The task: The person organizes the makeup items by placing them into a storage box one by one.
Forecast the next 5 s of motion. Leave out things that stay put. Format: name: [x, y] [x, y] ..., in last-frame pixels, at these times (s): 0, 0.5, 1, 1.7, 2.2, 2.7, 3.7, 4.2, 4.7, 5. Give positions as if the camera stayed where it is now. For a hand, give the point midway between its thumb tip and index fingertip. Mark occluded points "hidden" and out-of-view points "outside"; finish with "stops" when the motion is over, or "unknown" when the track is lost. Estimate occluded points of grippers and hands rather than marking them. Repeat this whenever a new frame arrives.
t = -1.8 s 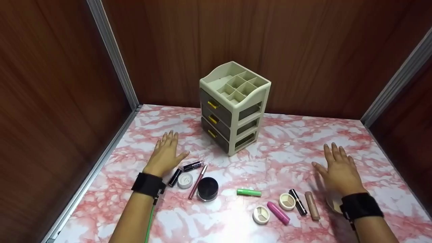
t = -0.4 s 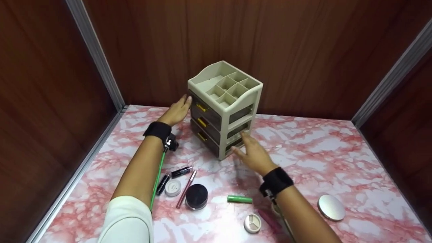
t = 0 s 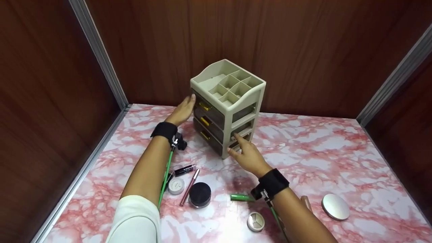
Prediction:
cream makeup organizer box: [227, 108] [229, 109] [235, 111] [241, 114] [246, 116] [250, 116] [251, 112] stops
translucent drawer with yellow handle: [208, 109] [211, 110] [220, 115] [231, 121] [241, 124] [248, 125] [250, 121] stops
left hand: [196, 92] [196, 97] [203, 102] [211, 111] [216, 120] [223, 127] [224, 125] [218, 121] [220, 128] [222, 128]
right hand: [234, 138] [237, 141] [247, 143] [257, 144] [268, 140] [275, 136] [277, 131] [282, 134] [264, 125] [257, 121]

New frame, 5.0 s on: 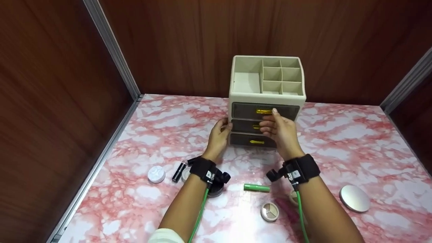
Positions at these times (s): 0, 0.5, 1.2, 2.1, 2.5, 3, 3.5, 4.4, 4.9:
translucent drawer with yellow handle: [265, 111] [265, 112] [266, 121] [267, 127] [267, 129] stops
right hand: [272, 112] [271, 111] [273, 125] [274, 140] [274, 143] [274, 146] [276, 147] [326, 173] [321, 185]

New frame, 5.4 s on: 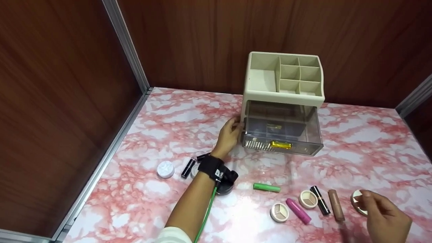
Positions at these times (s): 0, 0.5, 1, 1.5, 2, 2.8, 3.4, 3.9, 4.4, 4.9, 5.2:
beige makeup tube: [336, 205] [336, 205] [336, 205] [336, 202] [350, 171] [300, 127] [253, 124] [252, 127] stops
right hand: [365, 187] [343, 196] [340, 206] [342, 205] [363, 162] [309, 120] [256, 122] [250, 126] [251, 127] [253, 129] [255, 130]

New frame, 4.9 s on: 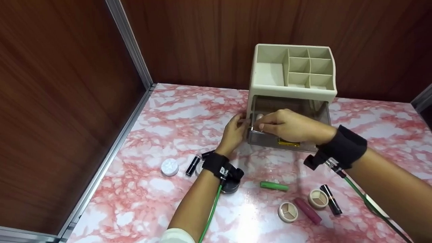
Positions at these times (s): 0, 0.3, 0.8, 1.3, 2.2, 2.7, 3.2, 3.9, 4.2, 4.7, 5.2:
black lipstick with gold band: [331, 200] [331, 200] [331, 200] [331, 200] [331, 199] [330, 198] [330, 190] [322, 172] [322, 157] [312, 123] [288, 113]
right hand: [259, 125] [262, 127] [297, 141] [320, 186] [328, 191] [330, 195] [330, 185] [324, 169] [320, 153] [311, 117] [287, 107]

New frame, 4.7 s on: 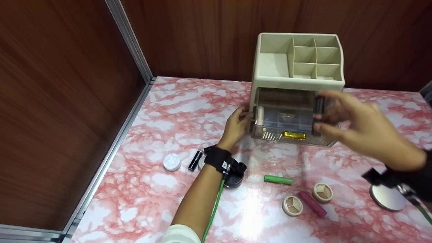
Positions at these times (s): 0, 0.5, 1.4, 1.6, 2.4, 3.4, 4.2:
black lipstick with gold band: [318, 115] [293, 105] [270, 111] [270, 114] [268, 117] stops
right hand: [318, 110] [292, 100] [271, 109] [272, 113] [269, 116] [295, 113] [313, 155]

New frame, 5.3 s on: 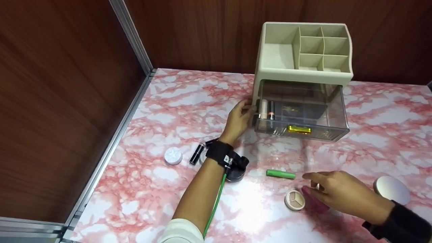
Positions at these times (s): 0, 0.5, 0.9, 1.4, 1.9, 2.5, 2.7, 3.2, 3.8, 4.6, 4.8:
pink lip balm tube: [315, 198] [310, 195] [310, 194] [308, 193] [311, 192] [326, 173] [328, 171] [325, 157] [298, 102] [285, 112] [284, 113]
right hand: [306, 182] [305, 187] [306, 186] [306, 191] [307, 188] [319, 162] [320, 160] [319, 145] [302, 93] [287, 103] [285, 104]

